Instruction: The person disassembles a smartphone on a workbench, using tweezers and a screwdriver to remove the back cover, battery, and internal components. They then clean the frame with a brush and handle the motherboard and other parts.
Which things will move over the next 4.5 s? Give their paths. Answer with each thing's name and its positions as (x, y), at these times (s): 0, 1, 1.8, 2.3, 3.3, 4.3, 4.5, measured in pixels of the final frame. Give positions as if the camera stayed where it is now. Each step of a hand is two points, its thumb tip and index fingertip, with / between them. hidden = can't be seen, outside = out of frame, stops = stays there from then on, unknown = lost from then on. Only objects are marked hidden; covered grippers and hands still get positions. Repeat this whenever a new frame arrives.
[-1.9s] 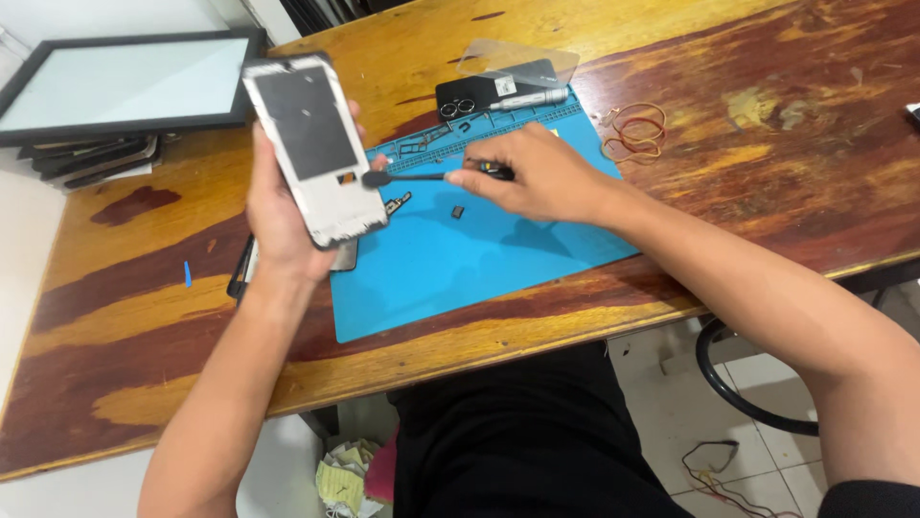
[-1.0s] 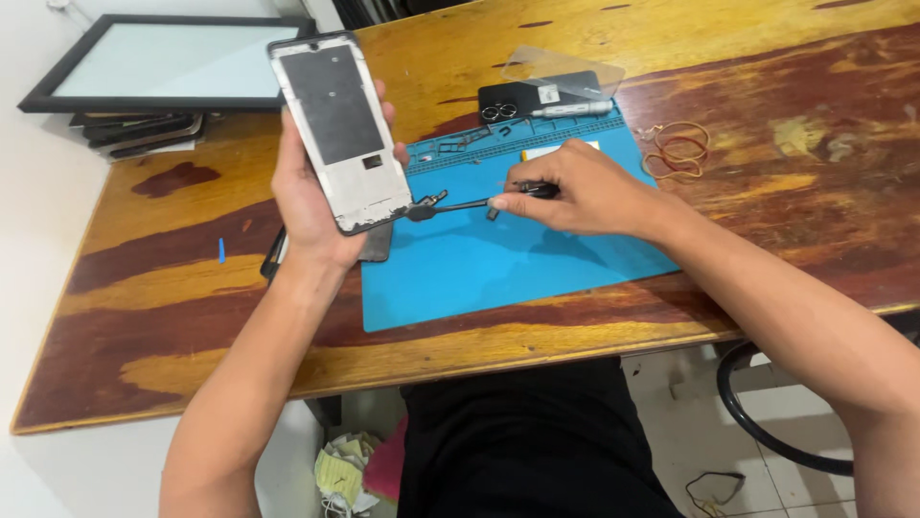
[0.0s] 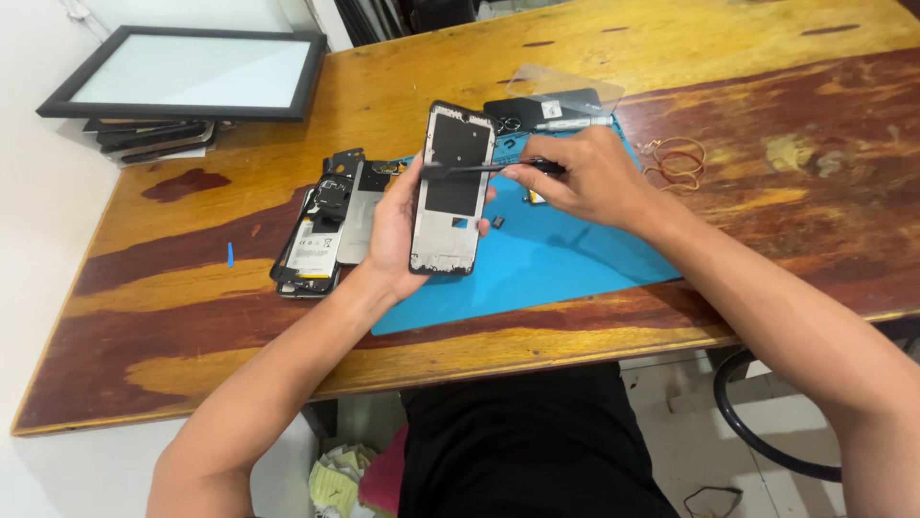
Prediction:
smartphone chassis frame: (451, 189) (442, 175) (437, 176) (452, 187) (429, 172) (350, 116) (445, 185)
black cleaning brush: (496, 168) (526, 114) (525, 116) (516, 124) (530, 113) (510, 192) (564, 118)
left hand: (415, 153)/(474, 150) (396, 136)/(466, 130) (396, 137)/(466, 131) (403, 143)/(465, 135) (391, 141)/(442, 135) (306, 101)/(353, 72) (453, 210)/(468, 177)
right hand: (499, 168)/(516, 166) (536, 115)/(554, 125) (541, 127)/(558, 140) (541, 133)/(556, 143) (536, 125)/(551, 139) (520, 198)/(538, 198) (561, 110)/(585, 134)

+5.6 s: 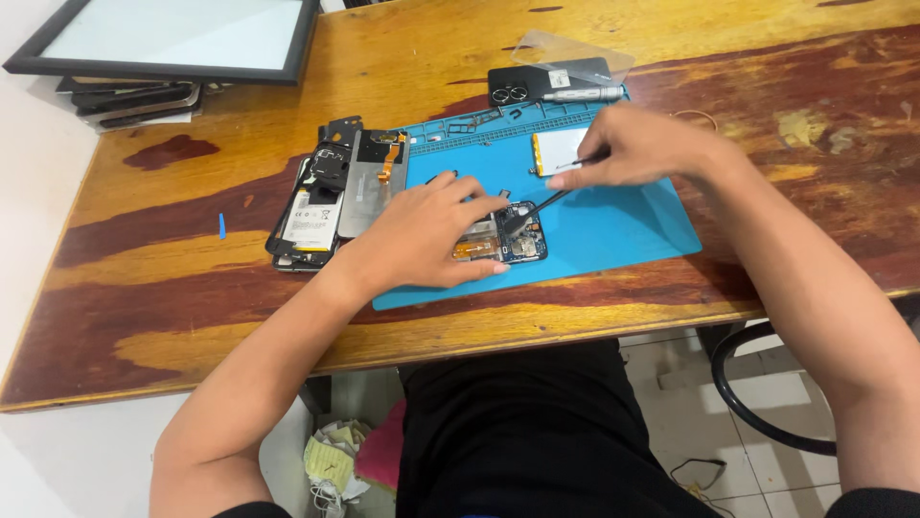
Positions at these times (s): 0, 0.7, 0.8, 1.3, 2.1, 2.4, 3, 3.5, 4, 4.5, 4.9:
smartphone chassis frame: (474, 245) (476, 244) (477, 243) (475, 254) (433, 225) (439, 223) (461, 216) (464, 214) (457, 213) (431, 247) (427, 254)
black cleaning brush: (552, 199) (568, 179) (571, 196) (573, 181) (545, 159) (507, 169) stops
metal tweezers: hidden hidden hidden hidden hidden (563, 111) (525, 139) (505, 145) (503, 144) (517, 185) (512, 198)
phone motherboard: (522, 232) (522, 232) (521, 232) (513, 237) (457, 172) (452, 164) (448, 154) (447, 154) (445, 150) (460, 189) (458, 196)
left hand: (502, 273)/(506, 203) (510, 273)/(504, 201) (511, 275)/(517, 207) (506, 273)/(513, 208) (473, 177)/(457, 157) (467, 161)/(458, 145) (465, 147)/(452, 151) (465, 149)/(442, 159) (461, 147)/(438, 144) (481, 197)/(480, 176) (484, 209)/(479, 189)
right hand: (539, 190)/(587, 189) (555, 176)/(601, 173) (560, 192)/(608, 188) (555, 165)/(592, 171) (536, 129)/(546, 124) (542, 116)/(535, 120) (518, 148)/(507, 140) (511, 157)/(504, 158) (512, 151)/(509, 168) (543, 188)/(520, 177) (539, 203)/(517, 193)

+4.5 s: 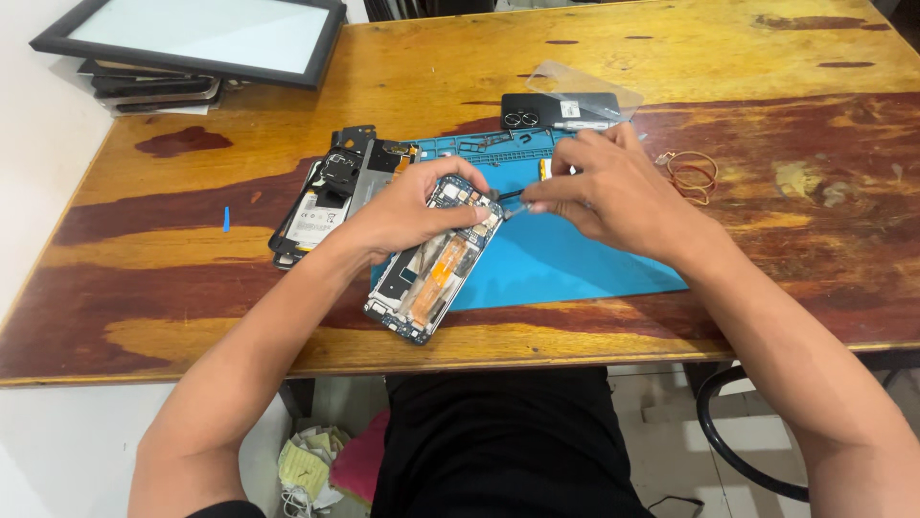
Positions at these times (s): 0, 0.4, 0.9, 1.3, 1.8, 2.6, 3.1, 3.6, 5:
smartphone chassis frame: (434, 260) (429, 267) (428, 269) (434, 260) (468, 259) (463, 233) (463, 240) (458, 236) (459, 248)
metal tweezers: (523, 209) (517, 221) (514, 217) (530, 190) (531, 184) (507, 226) (509, 253) (574, 153) (569, 135)
phone motherboard: (467, 207) (465, 214) (464, 215) (461, 205) (470, 202) (464, 178) (473, 186) (469, 183) (475, 199)
left hand: (487, 217)/(488, 197) (489, 229)/(486, 210) (488, 226)/(485, 208) (482, 204)/(480, 191) (486, 197)/(481, 183) (484, 192)/(469, 152) (501, 212)/(480, 171) (501, 217)/(475, 163) (502, 237)/(476, 172)
right hand: (548, 215)/(527, 201) (542, 228)/(522, 216) (528, 229)/(517, 217) (522, 209)/(521, 196) (511, 195)/(520, 210) (504, 238)/(505, 231) (509, 267)/(506, 247) (558, 153)/(562, 147) (569, 104)/(554, 127)

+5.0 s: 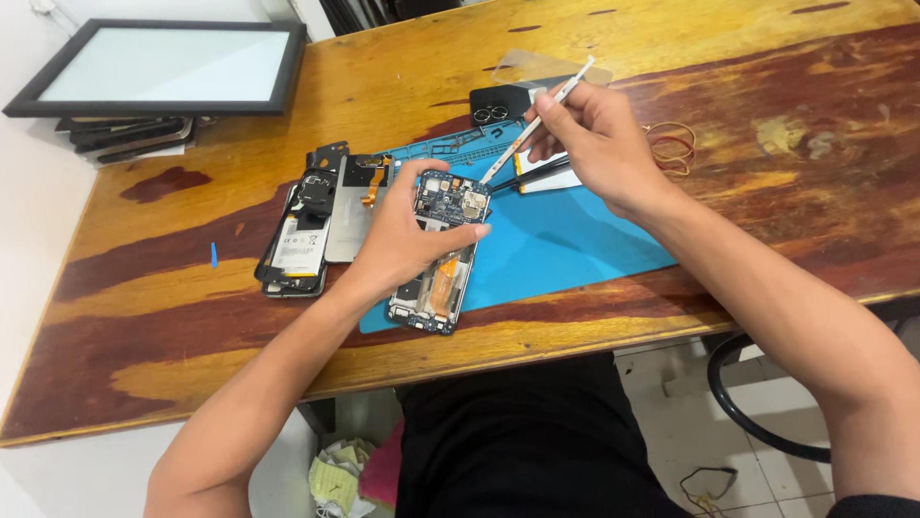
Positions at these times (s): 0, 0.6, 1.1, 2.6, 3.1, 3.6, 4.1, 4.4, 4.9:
black cleaning brush: (535, 174) (535, 174) (527, 170) (467, 188) (494, 159) (484, 168) (488, 170) (473, 190) (471, 197)
metal tweezers: (536, 122) (588, 92) (573, 98) hidden hidden hidden hidden hidden hidden
phone motherboard: (453, 200) (446, 211) (396, 159) (418, 209) (407, 203) (409, 206) (407, 202) (420, 207) (421, 211)
left hand: (484, 234)/(451, 173) (471, 217)/(453, 209) (411, 154)/(400, 155) (352, 131)/(453, 179) (342, 124)/(427, 173) (350, 127)/(407, 187) (349, 126)/(406, 184) (361, 134)/(442, 180) (362, 132)/(455, 184)
right hand: (531, 92)/(520, 117) (541, 64)/(540, 86) (533, 170)/(526, 149) (489, 199)/(484, 179) (518, 170)/(517, 161) (507, 168)/(515, 168) (510, 167)/(529, 170) (499, 189)/(520, 191) (499, 200)/(521, 200)

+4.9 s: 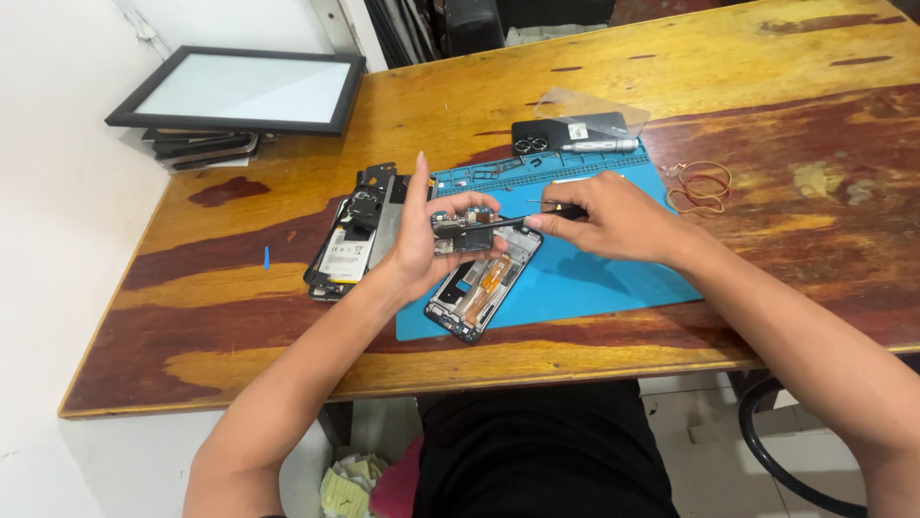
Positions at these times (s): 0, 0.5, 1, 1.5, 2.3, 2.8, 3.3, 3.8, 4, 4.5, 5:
black cleaning brush: (510, 222) (529, 195) (533, 199) (528, 208) (535, 215) (540, 209) (523, 233) (516, 246) (512, 233) (498, 239) (493, 231)
phone motherboard: (461, 232) (449, 226) (443, 216) (447, 219) (440, 215) (446, 218) (451, 222) (444, 217) (443, 216) (438, 209) (432, 213)
left hand: (413, 157)/(495, 208) (403, 151)/(482, 198) (397, 145)/(472, 189) (401, 148)/(475, 193) (395, 147)/(475, 190) (404, 147)/(488, 189) (406, 146)/(484, 198) (395, 149)/(471, 190) (386, 147)/(471, 184) (387, 149)/(461, 184) (388, 154)/(450, 187)
right hand: (537, 226)/(557, 228) (552, 197)/(572, 205) (553, 200)/(569, 208) (547, 212)/(560, 220) (556, 221)/(588, 225) (560, 209)/(586, 216) (543, 237)/(585, 241) (535, 244)/(566, 242) (531, 236)/(568, 240) (521, 241)/(560, 254) (519, 234)/(550, 252)

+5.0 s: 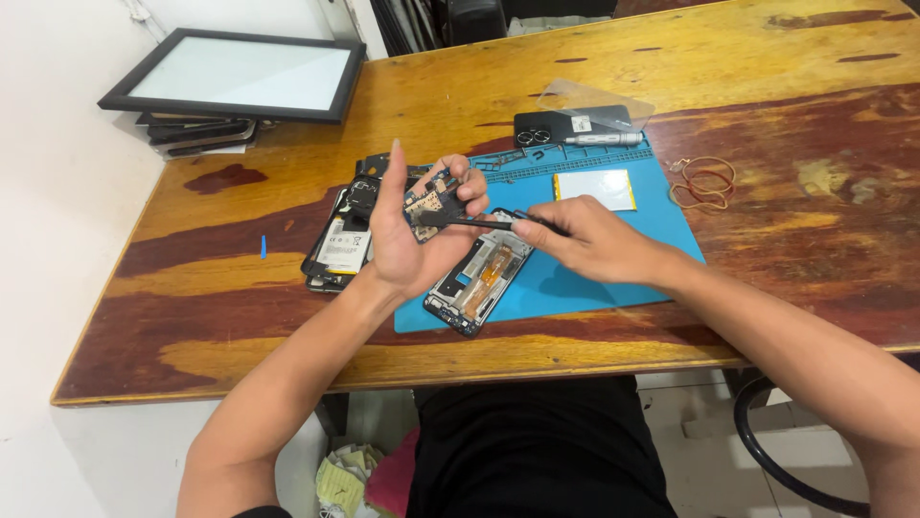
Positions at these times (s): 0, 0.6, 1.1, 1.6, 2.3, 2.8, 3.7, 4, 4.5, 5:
black cleaning brush: (493, 224) (490, 238) (496, 226) (499, 220) (513, 210) (515, 208) (522, 201) (531, 186) (534, 182) (541, 184)
metal tweezers: hidden hidden (537, 212) (543, 207) (556, 195) (560, 188) hidden hidden (591, 159) (597, 159)
phone motherboard: (433, 204) (444, 217) (439, 213) (456, 232) (444, 208) (447, 214) (441, 213) (441, 212) (441, 211) (440, 203)
left hand: (389, 144)/(451, 178) (375, 159)/(467, 201) (386, 150)/(458, 196) (409, 153)/(490, 215) (380, 157)/(477, 182) (391, 149)/(490, 195) (383, 143)/(488, 194) (384, 141)/(489, 191) (394, 140)/(490, 186) (391, 138)/(482, 176)
right hand: (520, 228)/(550, 247) (514, 235)/(542, 258) (519, 225)/(559, 245) (523, 220)/(569, 244) (533, 212)/(579, 232) (535, 210)/(578, 227) (540, 203)/(577, 218) (553, 185)/(595, 204) (555, 184)/(598, 204) (562, 184)/(617, 204)

